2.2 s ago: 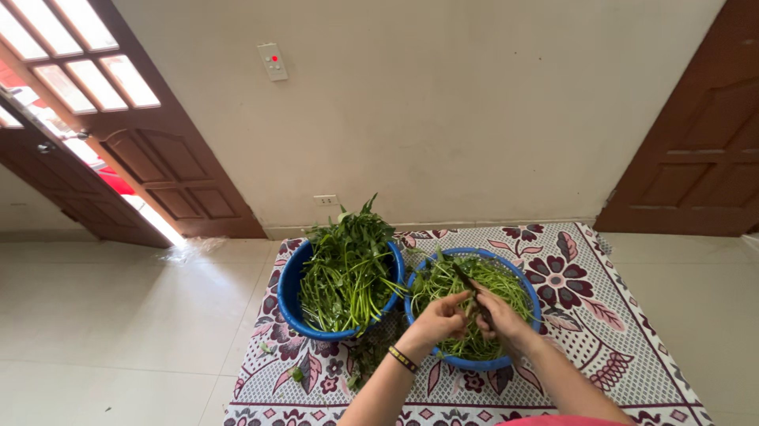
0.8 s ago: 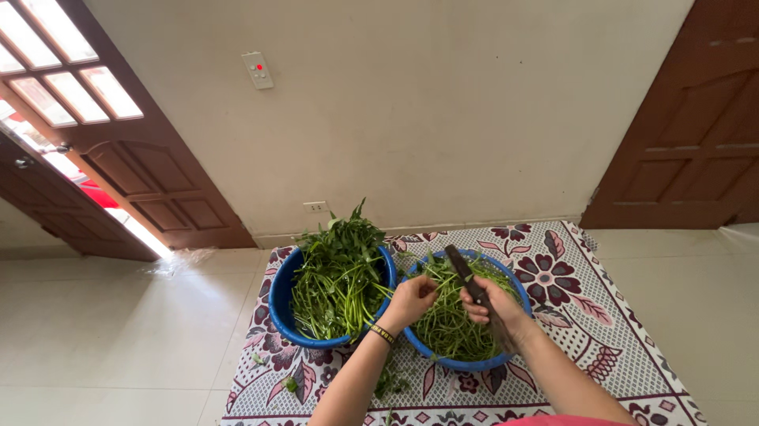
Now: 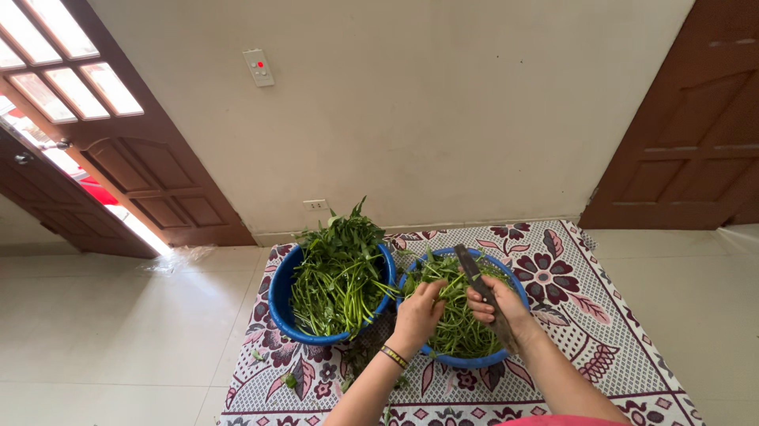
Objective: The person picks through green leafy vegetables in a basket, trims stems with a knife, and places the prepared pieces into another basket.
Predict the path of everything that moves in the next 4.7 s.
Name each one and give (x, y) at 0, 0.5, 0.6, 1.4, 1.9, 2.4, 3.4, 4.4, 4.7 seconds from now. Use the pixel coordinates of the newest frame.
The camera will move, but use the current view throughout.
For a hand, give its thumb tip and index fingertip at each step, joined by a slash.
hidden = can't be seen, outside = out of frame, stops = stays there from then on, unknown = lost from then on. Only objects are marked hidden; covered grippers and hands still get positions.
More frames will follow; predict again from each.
dark-bladed kitchen knife: (483, 291) (494, 280) (497, 280) (502, 280) (498, 280) (456, 323) (472, 319) (459, 327) (470, 316)
small green leaf scrap: (444, 291) (424, 345) (411, 364) hidden hidden hidden hidden hidden hidden
thin green vegetable stem: hidden hidden hidden (353, 338) (450, 298) (446, 266) (459, 306) (451, 287) (456, 304)
left hand: (443, 305)/(443, 283) (423, 335)/(422, 340) (412, 357)/(404, 363) (380, 372)/(375, 367) (445, 319)/(448, 319) (444, 288)/(448, 290) (450, 334)/(455, 303) (447, 307)/(452, 304) (450, 317)/(451, 294)
right hand: (484, 277)/(463, 271) (496, 268)/(479, 265) (496, 263)/(489, 275) (503, 262)/(482, 259) (495, 261)/(490, 275) (463, 336)/(456, 301) (468, 312)/(462, 288) (461, 337)/(456, 302) (466, 316)/(460, 290)

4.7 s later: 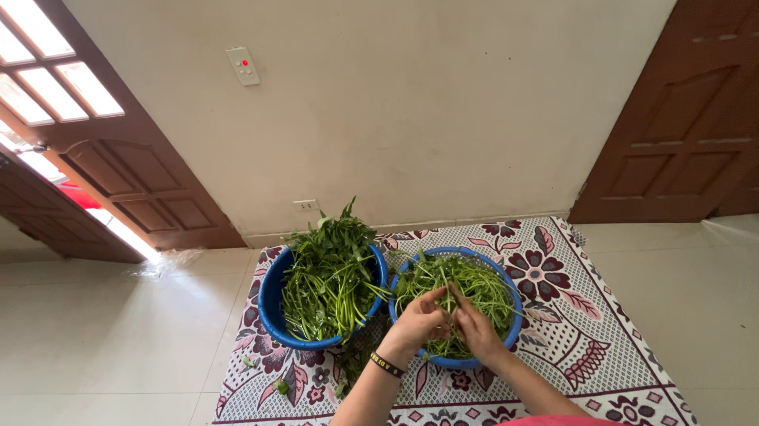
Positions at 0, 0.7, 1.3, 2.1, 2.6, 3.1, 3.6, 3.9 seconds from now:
dark-bladed kitchen knife: (464, 312) (476, 297) (470, 299) (446, 327) (452, 328) (410, 361) (441, 340) (450, 333)
leafy green vegetable stem: hidden hidden (325, 261) (400, 262) (398, 270) (369, 270) (430, 285) (445, 280)
left hand: (444, 315)/(444, 291) (447, 303)/(448, 294) (329, 273)/(330, 262) (398, 277)/(402, 277) (409, 301)/(410, 301) (383, 309)/(383, 307) (424, 302)/(429, 304) (433, 303)/(438, 306)
right hand: (459, 313)/(453, 287) (472, 289)/(469, 276) (464, 286)/(457, 282) (446, 316)/(427, 299) (448, 311)/(445, 337) (400, 332)/(392, 351) (447, 352)/(438, 314) (455, 344)/(448, 308)

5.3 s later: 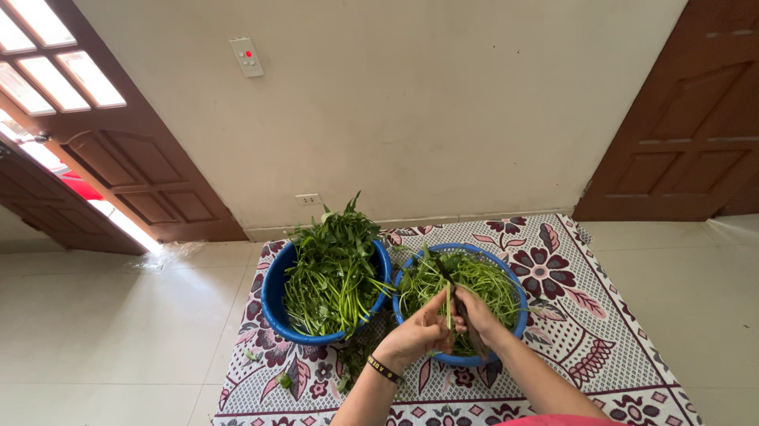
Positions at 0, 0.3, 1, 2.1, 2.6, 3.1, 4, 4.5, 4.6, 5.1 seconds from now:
dark-bladed kitchen knife: (460, 308) (462, 324) (455, 318) (497, 293) (486, 276) (485, 274) (454, 304) (471, 298) (477, 298) (502, 299)
leafy green vegetable stem: (448, 302) (434, 295) (441, 303) hidden hidden hidden hidden hidden hidden hidden
thin green vegetable stem: hidden hidden hidden (466, 305) (474, 301) (460, 278) (442, 272) (455, 279) (457, 270) hidden
left hand: (445, 333)/(451, 285) (432, 309)/(433, 306) (435, 325)/(437, 298) (464, 317)/(464, 312) (472, 325)/(472, 324) (464, 297)/(465, 301) (443, 289)/(445, 288) (448, 292)/(453, 265) (450, 285)/(450, 255) (467, 332)/(461, 329)
right hand: (458, 292)/(447, 295) (461, 313)/(450, 313) (450, 316)/(442, 292) (479, 299)/(484, 262) (474, 279)/(480, 250) (468, 281)/(475, 249) (460, 315)/(448, 278) (469, 282)/(455, 267) (473, 280)/(460, 270) (501, 283)/(492, 271)

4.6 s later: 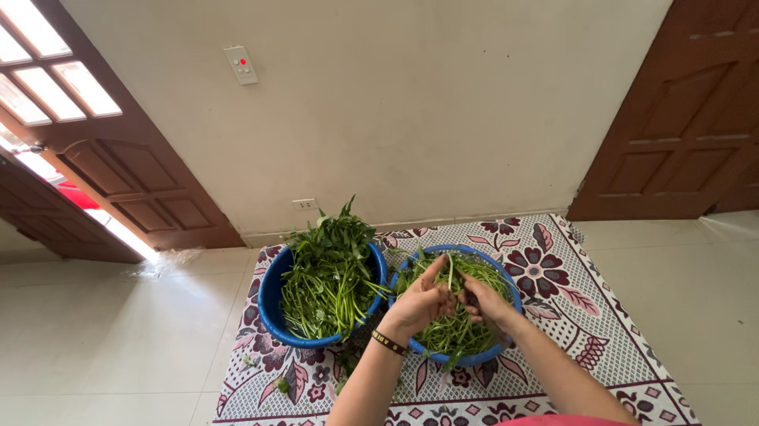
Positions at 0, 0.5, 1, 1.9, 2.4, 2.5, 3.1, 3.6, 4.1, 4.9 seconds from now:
dark-bladed kitchen knife: (472, 301) (496, 301) (504, 300) (471, 318) (452, 319) (452, 318) (460, 309) (486, 305) (483, 305) (428, 326)
thin green vegetable stem: hidden hidden (450, 300) (447, 290) (438, 276) (438, 274) (447, 293) hidden hidden hidden
small green leafy sprig: hidden hidden hidden hidden hidden hidden hidden hidden (354, 270) (391, 294)
left hand: (444, 288)/(444, 258) (463, 335)/(457, 332) (463, 320)/(460, 319) (445, 300)/(447, 303) (435, 286)/(441, 287) (436, 287)/(441, 288) (445, 307)/(453, 286) (399, 290)/(397, 285) (362, 288)/(360, 283) (403, 304)/(398, 306)
right hand: (467, 283)/(455, 273) (494, 285)/(486, 274) (509, 281)/(495, 288) (470, 302)/(462, 322) (460, 330)/(450, 297) (459, 331)/(450, 297) (459, 304)/(452, 281) (475, 295)/(475, 282) (475, 293)/(475, 276) (424, 307)/(421, 325)

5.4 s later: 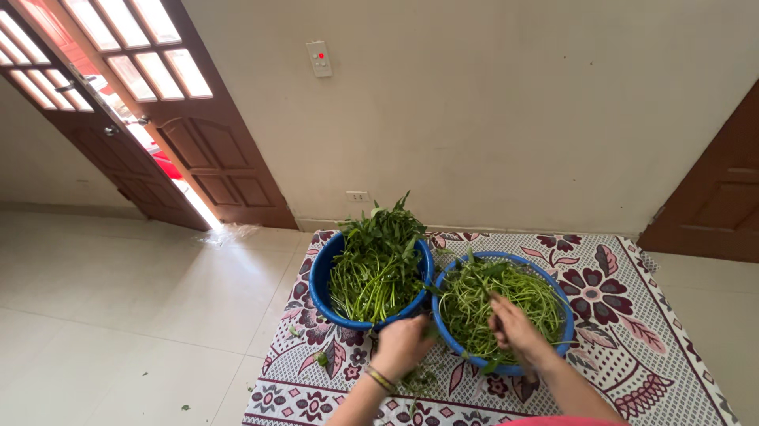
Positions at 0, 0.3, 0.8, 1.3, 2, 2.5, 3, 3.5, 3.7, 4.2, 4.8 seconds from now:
dark-bladed kitchen knife: (502, 324) (515, 313) (508, 318) (492, 339) (494, 328) (515, 327) (521, 323) (520, 317) (521, 319) (488, 336) (488, 343)
leafy green vegetable stem: hidden (351, 289) (408, 266) (484, 285) (482, 300) (501, 314) (499, 302) hidden hidden hidden hidden
long leafy green stem: hidden hidden hidden hidden hidden hidden hidden hidden (362, 277) (406, 274) (470, 255)
left hand: (436, 332)/(426, 332) (359, 293)/(353, 294) (401, 286)/(405, 283) (479, 296)/(482, 298) (482, 317)/(486, 315) (492, 330)/(496, 302) (492, 322)/(492, 287) (441, 292)/(442, 286) (364, 285)/(364, 285) (401, 285)/(405, 286) (465, 284)/(465, 285)
right hand: (491, 303)/(485, 295) (511, 296)/(510, 280) (508, 310)/(499, 290) (498, 352)/(490, 313) (501, 342)/(492, 306) (512, 321)/(507, 296) (520, 306)/(509, 321) (521, 301)/(506, 303) (520, 299)/(505, 312) (481, 325)/(473, 300) (495, 356)/(484, 318)

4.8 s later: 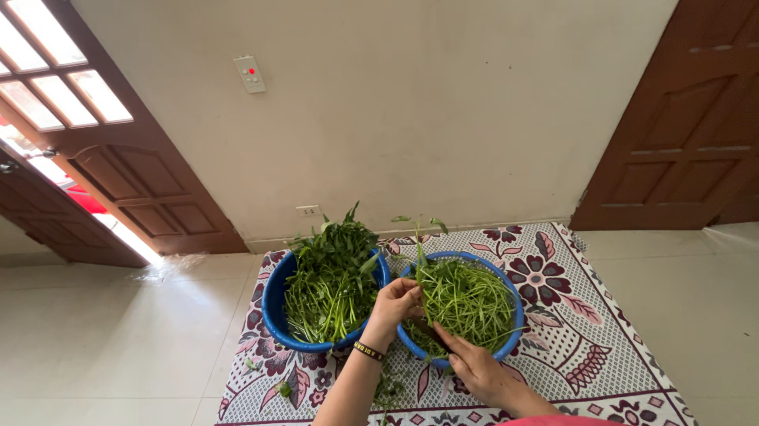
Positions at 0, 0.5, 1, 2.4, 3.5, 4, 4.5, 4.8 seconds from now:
dark-bladed kitchen knife: (445, 344) (452, 329) (458, 332) (455, 327) (474, 313) (465, 312) (468, 308) (467, 317)
long leafy green stem: (420, 259) (437, 271) (448, 303) (440, 280) (453, 297) hidden hidden hidden
left hand: (418, 288)/(419, 289) (437, 295)/(440, 297) (444, 329)/(449, 325) (442, 298)/(445, 294) (443, 331)/(452, 278) (446, 326)/(443, 322) (447, 315)/(450, 314) (443, 315)/(444, 316)
right hand: (453, 357)/(438, 320) (460, 344)/(450, 306) (463, 343)/(455, 308) (463, 343)/(462, 314) (466, 293)/(457, 282) (459, 325)/(458, 281) (454, 315)/(454, 283) (450, 330)/(451, 283)

